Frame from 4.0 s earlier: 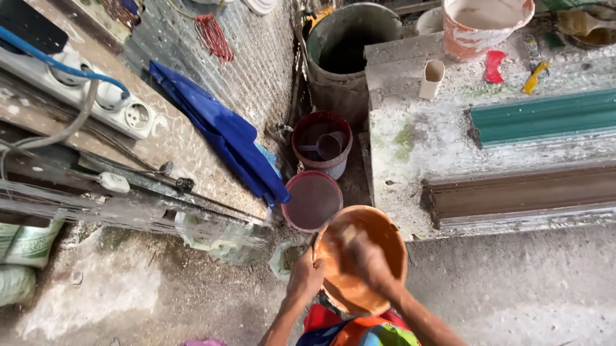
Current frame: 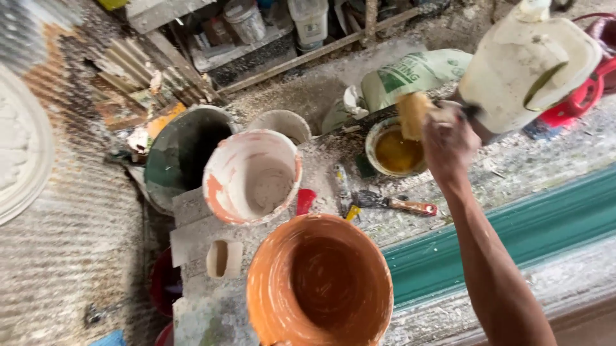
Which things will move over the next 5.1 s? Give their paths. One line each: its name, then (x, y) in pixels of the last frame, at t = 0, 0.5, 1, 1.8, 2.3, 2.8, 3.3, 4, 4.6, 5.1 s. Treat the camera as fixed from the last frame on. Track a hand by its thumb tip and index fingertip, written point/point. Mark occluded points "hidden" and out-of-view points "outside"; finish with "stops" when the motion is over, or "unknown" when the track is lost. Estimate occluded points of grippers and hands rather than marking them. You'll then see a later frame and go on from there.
orange plastic bucket: hidden (261, 337) outside outside outside outside outside outside outside outside
wide yellow-bristled brush: (428, 115) (427, 211) outside outside outside outside outside outside outside outside
right hand: (429, 119)/(438, 123) (432, 247)/(438, 243) unknown

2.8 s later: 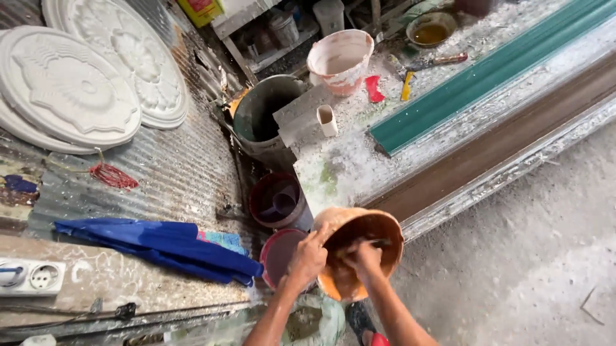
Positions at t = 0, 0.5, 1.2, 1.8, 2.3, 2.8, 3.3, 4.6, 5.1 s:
wide yellow-bristled brush: (360, 250) (358, 263) (355, 283) (398, 252) (368, 255) (354, 284) (400, 263) (384, 269) (368, 291)
left hand: (318, 247)/(327, 219) (328, 274)/(331, 243) (326, 296)/(312, 271) (331, 288)/(322, 271) (338, 303)/(326, 281) (331, 299)/(333, 313) (339, 294)/(329, 273) (340, 297)/(340, 316) (333, 290)/(302, 262)
right hand: (360, 236)/(359, 244) (338, 262)/(332, 253) (361, 284)/(360, 288) (395, 259)/(392, 263) (370, 253)/(366, 251) (371, 279)/(365, 273) (405, 273)/(397, 275) (380, 270)/(383, 273) (369, 302)/(373, 298)

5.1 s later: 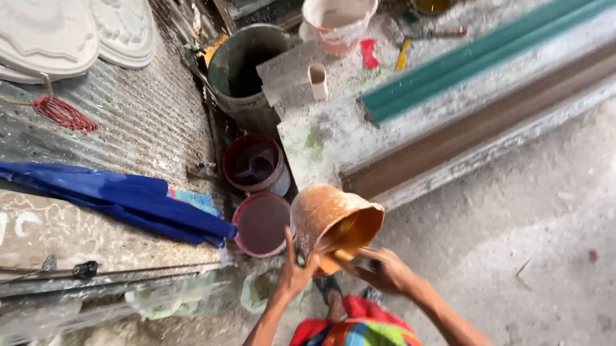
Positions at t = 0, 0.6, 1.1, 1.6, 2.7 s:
wide yellow-bristled brush: (352, 259) (365, 228) (362, 256) (344, 246) (369, 235)
left hand: (315, 256)/(285, 228) (313, 258)/(294, 233) (317, 250)/(299, 224) (306, 243)/(287, 217) (310, 260)/(306, 261)
right hand: (353, 269)/(356, 266) (356, 227)/(365, 237) (366, 256)/(366, 261) (351, 249)/(355, 253) (361, 241)/(364, 244)

